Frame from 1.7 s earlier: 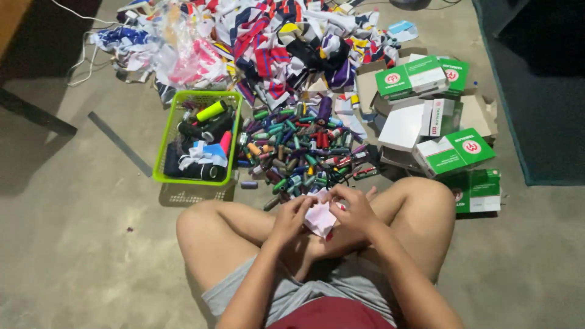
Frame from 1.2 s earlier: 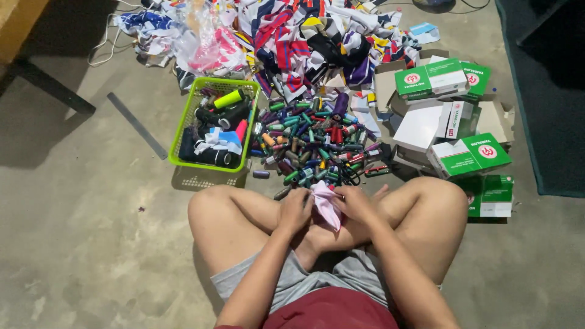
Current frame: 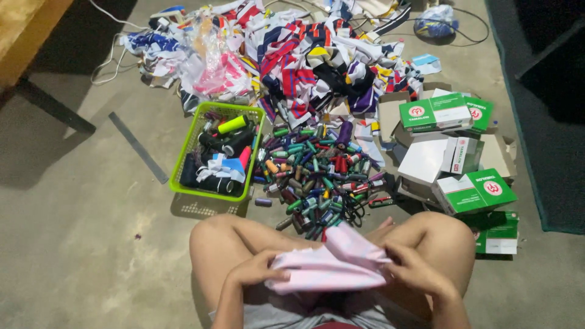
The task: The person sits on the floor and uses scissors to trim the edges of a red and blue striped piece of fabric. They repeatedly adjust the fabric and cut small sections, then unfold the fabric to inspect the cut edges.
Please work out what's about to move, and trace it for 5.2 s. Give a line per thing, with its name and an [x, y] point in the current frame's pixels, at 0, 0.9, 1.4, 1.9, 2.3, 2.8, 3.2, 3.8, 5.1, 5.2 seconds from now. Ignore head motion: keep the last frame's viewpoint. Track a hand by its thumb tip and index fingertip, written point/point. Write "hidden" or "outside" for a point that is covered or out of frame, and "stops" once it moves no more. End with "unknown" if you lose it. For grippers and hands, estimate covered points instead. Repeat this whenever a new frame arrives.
red and blue striped fabric: [331, 266] [326, 225] [341, 260] [354, 251] [344, 298] [334, 250] [337, 240] [306, 150] [339, 259] [334, 259]
left hand: [291, 274]/[293, 264] [341, 249]/[337, 215] [292, 235]/[305, 224] [264, 247]/[272, 240] [300, 279]/[310, 280] [263, 236]/[272, 234] [287, 242]/[292, 248] [311, 189]/[314, 193] unknown
right hand: [381, 261]/[374, 251] [337, 265]/[343, 220] [359, 272]/[356, 256] [437, 273]/[420, 246] [399, 290]/[382, 281] [384, 253]/[386, 243] [402, 238]/[389, 243] [348, 170]/[349, 161] [414, 288]/[402, 283] [372, 264]/[374, 239]

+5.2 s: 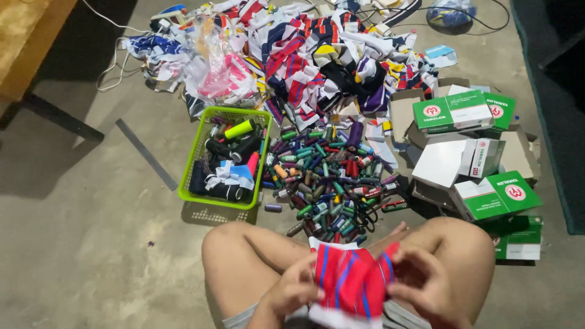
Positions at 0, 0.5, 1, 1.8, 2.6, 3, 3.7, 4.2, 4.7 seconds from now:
red and blue striped fabric: [350, 281] [360, 127] [333, 169] [332, 176] [331, 177] [332, 178] [331, 175] [333, 174] [336, 182]
left hand: [323, 298]/[338, 258] [319, 148]/[299, 99] [315, 211]/[316, 206] [316, 216]/[316, 211] [313, 216]/[312, 211] [313, 213]/[314, 214] [314, 213]/[312, 211] [317, 215]/[314, 211] [322, 226]/[319, 222]
right hand: [392, 290]/[393, 261] [422, 133]/[450, 84] [360, 205]/[365, 188] [352, 225]/[352, 213] [355, 228]/[352, 218] [354, 231]/[351, 219] [360, 228]/[357, 218] [360, 225]/[360, 216] [372, 225]/[372, 217]

